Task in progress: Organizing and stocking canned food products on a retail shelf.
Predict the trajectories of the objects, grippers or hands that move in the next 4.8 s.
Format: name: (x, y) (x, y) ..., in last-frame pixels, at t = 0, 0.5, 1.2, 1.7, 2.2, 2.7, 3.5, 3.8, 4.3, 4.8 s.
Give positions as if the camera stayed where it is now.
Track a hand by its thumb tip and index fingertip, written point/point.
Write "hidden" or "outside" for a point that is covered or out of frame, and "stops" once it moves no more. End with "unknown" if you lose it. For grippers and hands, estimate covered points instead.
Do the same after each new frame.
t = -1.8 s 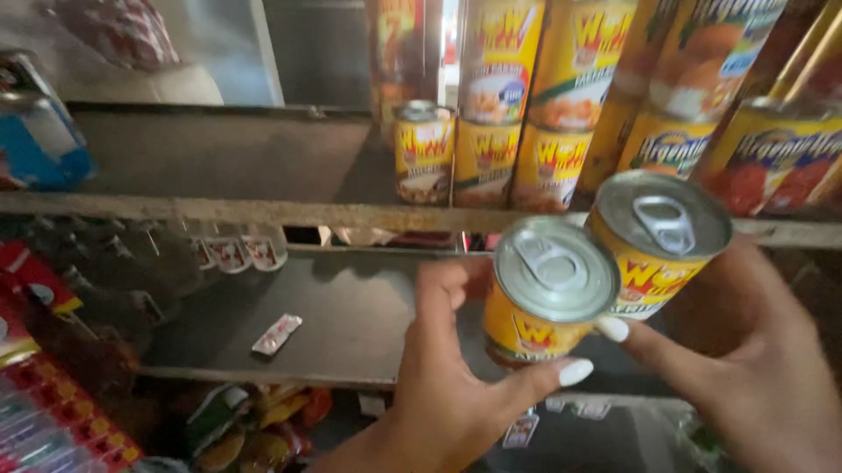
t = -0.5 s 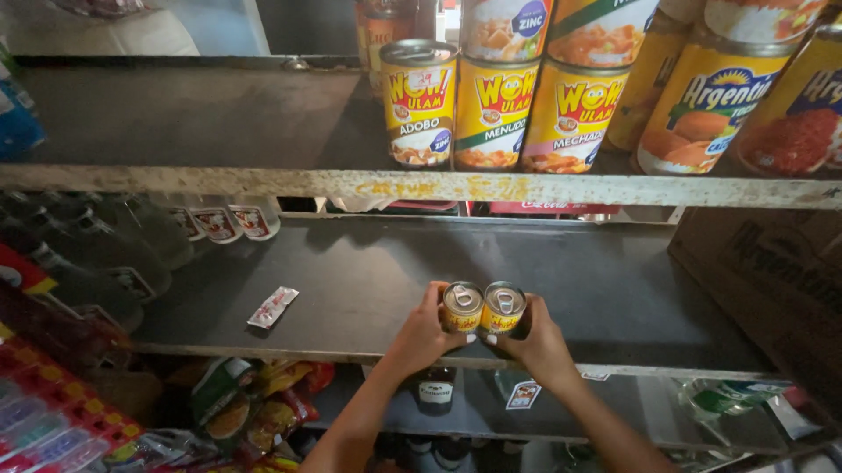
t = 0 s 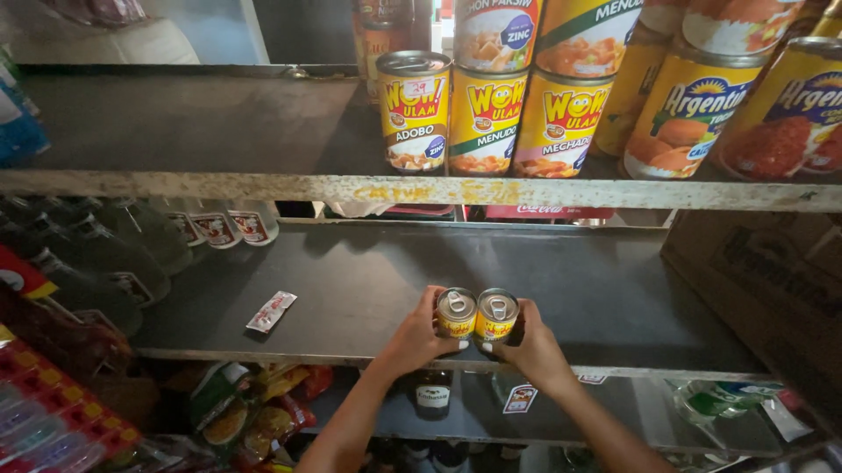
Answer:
yellow Wow Ulam afritada can: (455, 314) (461, 309) (462, 313) (456, 314) (459, 335) (446, 357) stops
yellow Wow Ulam afritada can: (496, 317) (503, 313) (503, 318) (494, 317) (489, 349) stops
yellow Wow Ulam menudo can: (585, 34) (585, 34) (585, 34) (585, 34) (585, 34) (585, 34) (580, 5) outside outside (582, 1)
yellow Wow Ulam lechon paksiw can: (497, 33) (497, 33) (497, 33) (497, 33) (497, 33) (497, 33) outside outside outside outside
left hand: (464, 345)/(451, 295) (469, 338)/(453, 285) (471, 338)/(454, 286) (466, 339)/(449, 289) (462, 362)/(443, 298) (387, 145)/(358, 72) (505, 18)/outside (510, 23)/outside outside (493, 33)/outside
right hand: (488, 347)/(507, 307) (496, 342)/(509, 313) (496, 344)/(506, 303) (492, 342)/(506, 310) (508, 375)/(525, 320) (632, 170)/(673, 110) (557, 56)/(618, 14) (548, 42)/outside (557, 34)/outside (539, 56)/(619, 10)

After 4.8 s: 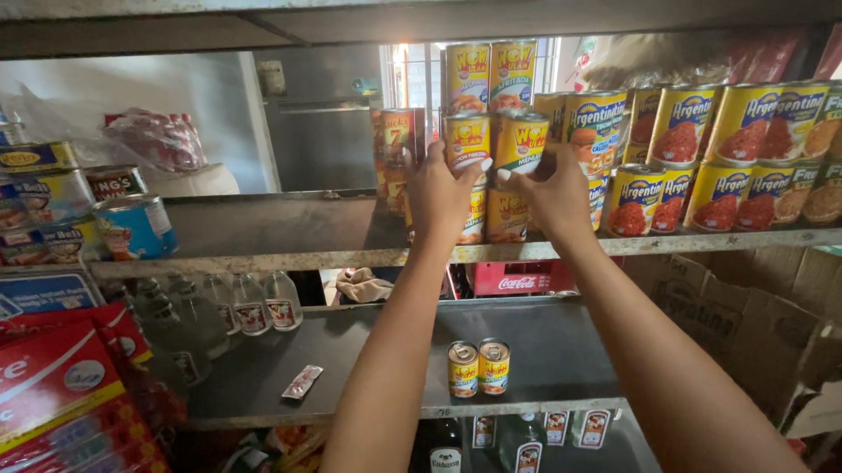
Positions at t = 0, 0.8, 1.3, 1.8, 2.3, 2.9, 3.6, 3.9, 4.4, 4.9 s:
yellow Wow Ulam afritada can: (462, 369) (462, 369) (462, 369) (462, 369) (462, 369) (462, 369) (462, 369) (462, 369) (451, 369) (409, 370)
yellow Wow Ulam menudo can: (520, 147) (543, 193) (527, 241) (515, 293) (492, 312) (473, 323) (470, 325) (469, 327) (456, 328) (415, 330)
yellow Wow Ulam lechon paksiw can: (467, 147) (476, 165) stops
left hand: (480, 167)/(445, 145) (489, 247)/(463, 212) (515, 260)/(495, 232) (506, 307)/(491, 284) (480, 323)/(471, 300) (462, 334)/(458, 313) (463, 340)/(456, 314) (459, 360)/(453, 337) (444, 357)/(441, 335) (401, 361)/(403, 342)
right hand: (502, 176)/(534, 156) (523, 230)/(552, 202) (515, 278)/(548, 242) (507, 323)/(533, 290) (488, 341)/(506, 310) (473, 346)/(487, 315) (469, 349)/(483, 318) (474, 354)/(479, 321) (463, 356)/(466, 321) (418, 358)/(424, 327)

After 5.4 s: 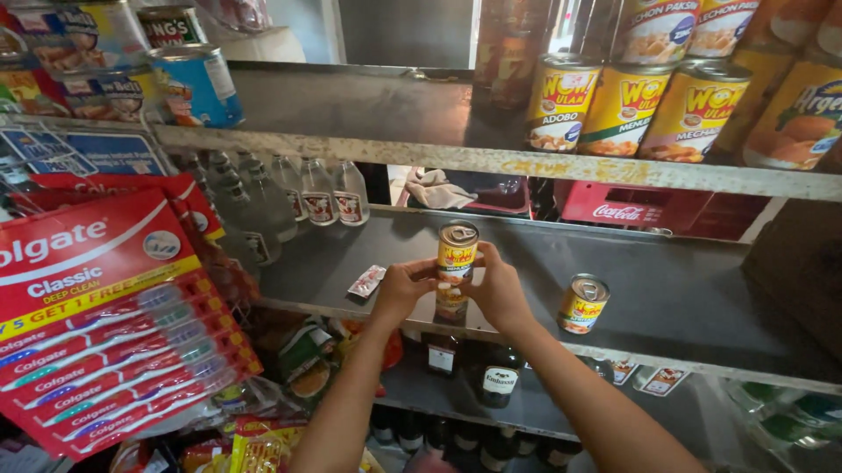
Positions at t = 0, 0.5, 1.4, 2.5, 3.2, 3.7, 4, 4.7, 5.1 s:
yellow Wow Ulam afritada can: (451, 297) (432, 296) stops
yellow Wow Ulam afritada can: (583, 305) (583, 305) (583, 305) (583, 305) (583, 305) (600, 306) (599, 305) (568, 299) (527, 293)
yellow Wow Ulam menudo can: (457, 252) (435, 251) (425, 254) (439, 258) stops
left hand: (441, 282)/(442, 259) (422, 279)/(421, 254) (409, 284)/(412, 260) (383, 247)/(379, 230) (579, 281)/(576, 262) (589, 315)/(575, 294) (591, 319)/(574, 294) (565, 313)/(546, 286) (520, 305)/(506, 280)
right hand: (460, 282)/(474, 244) (435, 281)/(447, 244) (422, 289)/(438, 251) (499, 274)/(512, 240) (647, 301)/(659, 284) (611, 327)/(617, 301) (600, 323)/(610, 298) (572, 312)/(583, 294) (530, 307)/(542, 288)

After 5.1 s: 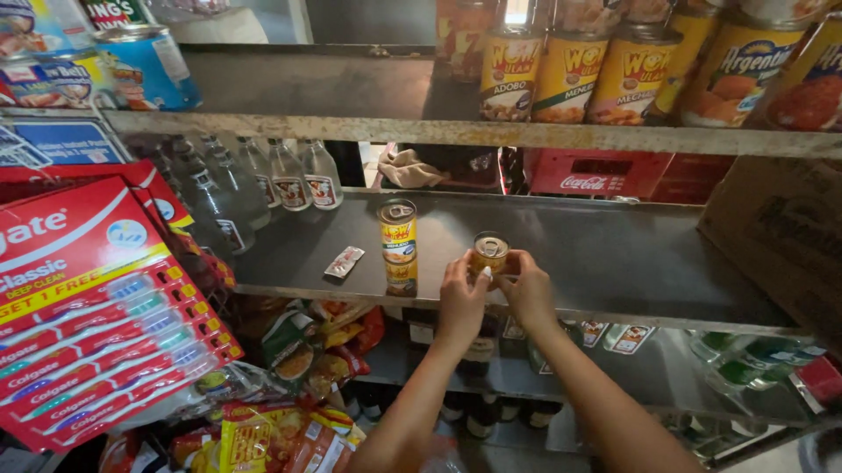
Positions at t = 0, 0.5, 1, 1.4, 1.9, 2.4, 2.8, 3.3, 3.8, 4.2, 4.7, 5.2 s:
yellow Wow Ulam afritada can: (488, 260) (453, 265) (433, 266) (434, 267) (435, 268) (435, 262) (432, 282) stops
yellow Wow Ulam lechon paksiw can: (585, 14) (585, 14) (585, 14) (585, 14) (585, 14) (585, 14) (585, 14) (585, 14) outside outside outside outside
left hand: (483, 273)/(470, 250) (453, 276)/(434, 256) (437, 286)/(415, 272) (439, 287)/(416, 273) (441, 291)/(415, 274) (439, 284)/(413, 257) (414, 178)/(405, 148) outside outside outside outside outside
right hand: (494, 275)/(505, 256) (462, 274)/(470, 246) (438, 277)/(445, 252) (441, 277)/(446, 252) (455, 295)/(449, 256) (449, 291)/(453, 249) (563, 241)/(554, 206) (703, 13)/outside outside outside outside outside

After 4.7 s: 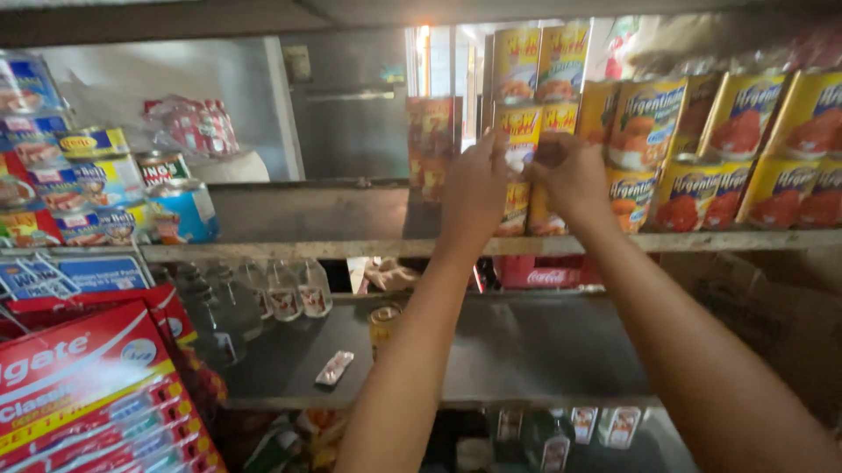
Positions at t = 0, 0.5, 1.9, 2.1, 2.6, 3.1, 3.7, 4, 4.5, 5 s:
yellow Wow Ulam lechon paksiw can: (520, 139) (513, 139) (416, 297) (412, 314) (411, 326) (417, 332) stops
left hand: (501, 151)/(496, 136) (506, 157)/(498, 128) (393, 334)/(386, 296) (395, 348)/(386, 309) (396, 357)/(386, 321) (374, 352)/(351, 327) (381, 357)/(368, 338) (372, 345)/(343, 326) (420, 294)/(392, 253) (563, 252)/(536, 206)
right hand: (526, 165)/(533, 145) (525, 167)/(533, 141) (417, 326)/(423, 298) (414, 339)/(421, 304) (414, 347)/(420, 318) (419, 354)/(424, 322) (418, 359)/(427, 320) (443, 344)/(450, 313) (535, 270)/(541, 251) (574, 224)/(600, 190)

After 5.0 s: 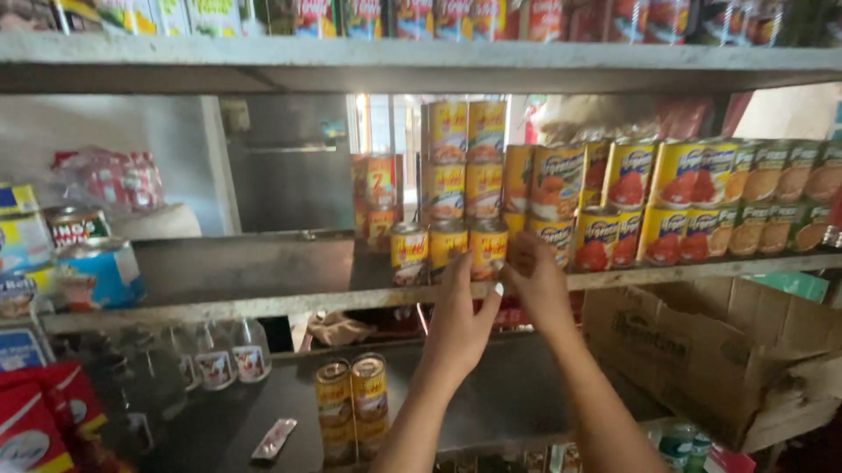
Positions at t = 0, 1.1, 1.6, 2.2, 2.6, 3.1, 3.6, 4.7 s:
yellow Wow Ulam mechado can: (488, 250) (495, 240) (502, 258) (467, 318) (439, 356) (418, 388) (411, 404) (403, 413)
left hand: (495, 289)/(470, 250) (499, 290)/(481, 230) (502, 328)/(488, 256) (464, 386)/(441, 319) (433, 410)/(411, 349) (414, 427)/(398, 380) (411, 441)/(394, 398) (406, 460)/(386, 415)
right hand: (504, 264)/(523, 234) (498, 251)/(511, 225) (503, 276)/(525, 246) (465, 334)/(485, 300) (440, 369)/(452, 334) (419, 395)/(427, 370) (419, 421)/(424, 382) (413, 435)/(414, 400)

